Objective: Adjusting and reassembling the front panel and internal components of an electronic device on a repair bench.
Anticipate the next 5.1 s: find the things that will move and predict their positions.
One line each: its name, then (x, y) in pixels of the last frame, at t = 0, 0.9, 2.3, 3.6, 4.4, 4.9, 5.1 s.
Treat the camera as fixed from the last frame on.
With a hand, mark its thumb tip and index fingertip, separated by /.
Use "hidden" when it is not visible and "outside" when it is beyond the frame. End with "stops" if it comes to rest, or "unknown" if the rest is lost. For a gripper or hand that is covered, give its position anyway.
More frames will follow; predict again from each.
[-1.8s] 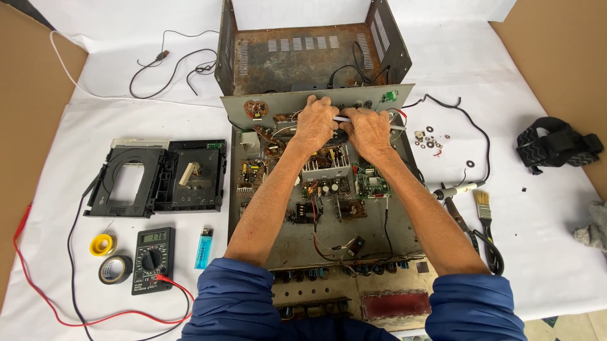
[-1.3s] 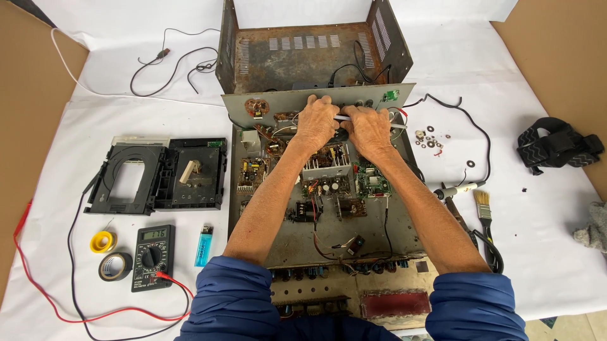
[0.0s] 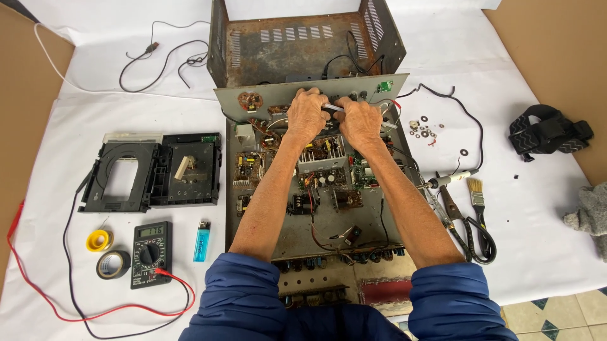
left hand: (326, 114)/(325, 111) (326, 116)/(326, 111) (326, 116)/(326, 107) (213, 176)/(214, 164) (251, 171)/(257, 163) (284, 141)/(291, 133) (314, 134)/(329, 111)
right hand: (337, 114)/(338, 107) (336, 114)/(337, 106) (337, 112)/(337, 102) (196, 263)/(201, 263) (207, 279)/(209, 275) (263, 258)/(269, 259) (306, 218)/(304, 223)

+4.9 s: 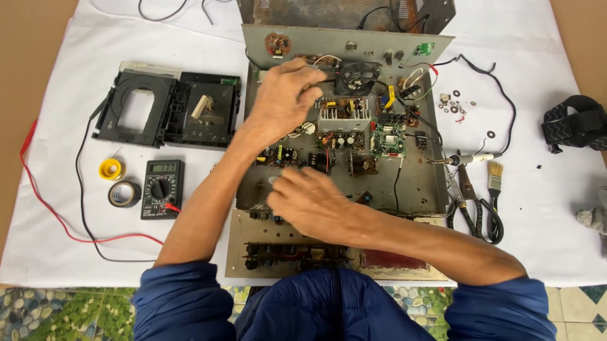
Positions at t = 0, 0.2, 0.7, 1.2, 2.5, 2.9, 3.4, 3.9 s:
left hand: (315, 87)/(323, 79) (343, 88)/(364, 63) (355, 98)/(362, 66) (348, 93)/(362, 68) (355, 90)/(365, 66) (355, 88)/(365, 63) (354, 90)/(365, 65) (351, 92)/(365, 66)
right hand: (279, 203)/(285, 204) (327, 170)/(323, 175) (379, 90)/(374, 60) (375, 93)/(372, 64) (380, 80)/(369, 63) (384, 81)/(374, 64) (385, 85)/(375, 66) (386, 87)/(375, 66)

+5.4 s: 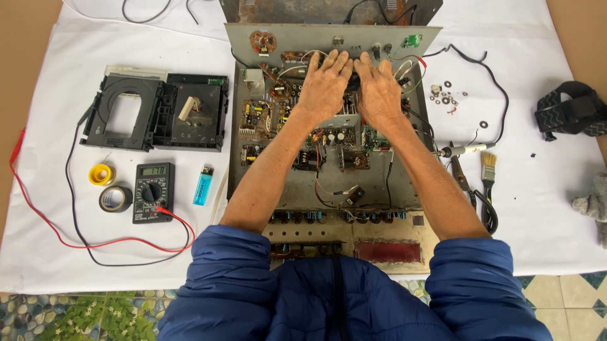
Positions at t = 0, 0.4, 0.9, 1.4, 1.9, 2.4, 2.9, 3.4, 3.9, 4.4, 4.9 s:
left hand: (336, 89)/(350, 60) (338, 89)/(349, 59) (326, 71)/(339, 56) (332, 69)/(336, 54) (332, 70)/(334, 54) (337, 176)/(333, 173) (326, 209)/(322, 197) (314, 206)/(316, 194) (304, 198)/(309, 187) (294, 70)/(303, 58) (300, 74)/(304, 68)
right hand: (371, 81)/(359, 62) (374, 70)/(358, 65) (392, 64)/(374, 52) (368, 72)/(359, 56) (389, 78)/(381, 57) (393, 190)/(386, 179) (383, 206)/(373, 197) (383, 201)/(373, 196) (395, 196)/(387, 191) (336, 57)/(332, 56) (313, 67)/(317, 64)

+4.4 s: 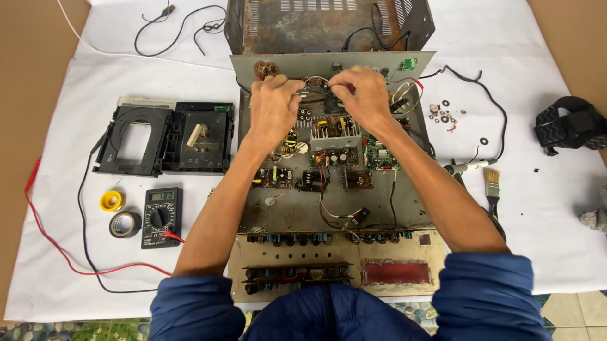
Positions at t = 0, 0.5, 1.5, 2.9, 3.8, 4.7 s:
left hand: (295, 98)/(303, 87) (301, 99)/(304, 94) (304, 95)/(303, 97) (298, 97)/(302, 95) (318, 91)/(323, 84) (331, 102)/(337, 87)
right hand: (335, 85)/(330, 84) (313, 93)/(316, 91) (315, 94)/(318, 95) (316, 97)/(315, 95) (350, 79)/(348, 76) (352, 91)/(353, 83)

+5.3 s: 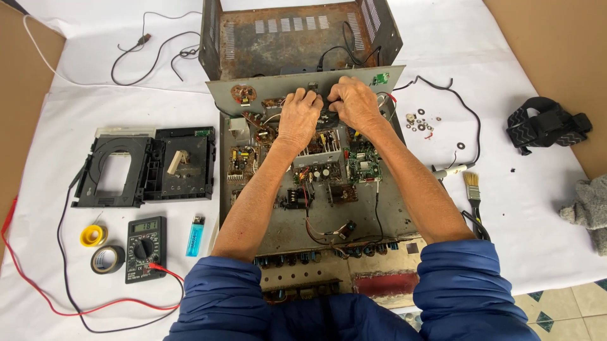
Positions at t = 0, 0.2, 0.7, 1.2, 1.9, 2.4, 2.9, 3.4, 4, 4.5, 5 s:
left hand: (312, 116)/(318, 101) (315, 116)/(318, 101) (320, 117)/(323, 105) (321, 120)/(324, 106) (320, 122)/(325, 105) (320, 122)/(324, 104) (320, 122)/(323, 105) (319, 122)/(325, 103) (315, 120)/(325, 107) (322, 109)/(322, 106) (337, 127)/(338, 122)
right hand: (331, 105)/(333, 102) (330, 105)/(331, 102) (339, 105)/(335, 95) (349, 132)/(349, 126) (350, 116)/(349, 118) (349, 119)/(347, 120) (350, 126)/(351, 123) (352, 119)/(355, 120) (345, 117)/(348, 115) (340, 117)/(344, 116) (343, 123)/(346, 122)

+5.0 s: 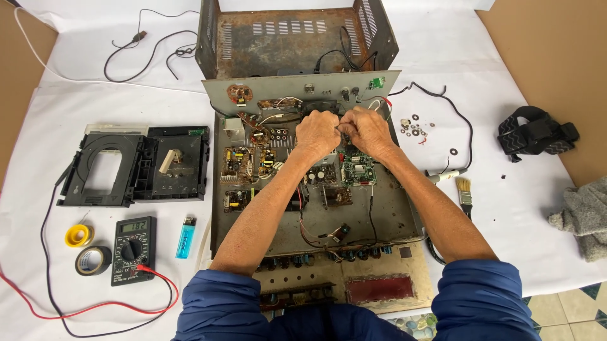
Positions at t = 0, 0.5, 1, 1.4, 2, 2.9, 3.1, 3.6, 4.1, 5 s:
thin black fan wire: (338, 128) (342, 118) (349, 105) (344, 116) (344, 120) (343, 122) (337, 118) (338, 118) (337, 118) (344, 117)
left hand: (335, 132)/(336, 128) (333, 129)/(337, 127) (329, 132)/(334, 134) (330, 132)/(334, 134) (338, 127)/(337, 129) (337, 126)/(337, 126) (324, 125)/(326, 130) (313, 148)/(308, 148) (325, 136)/(324, 134) (335, 120)/(336, 121)
right hand: (341, 128)/(345, 127) (347, 111)/(346, 116) (363, 94)/(360, 92) (354, 114)/(349, 110) (349, 121)/(345, 118) (347, 120)/(349, 120) (344, 117)/(349, 118) (341, 116)/(349, 118) (341, 118)/(351, 119) (345, 116)/(347, 116)

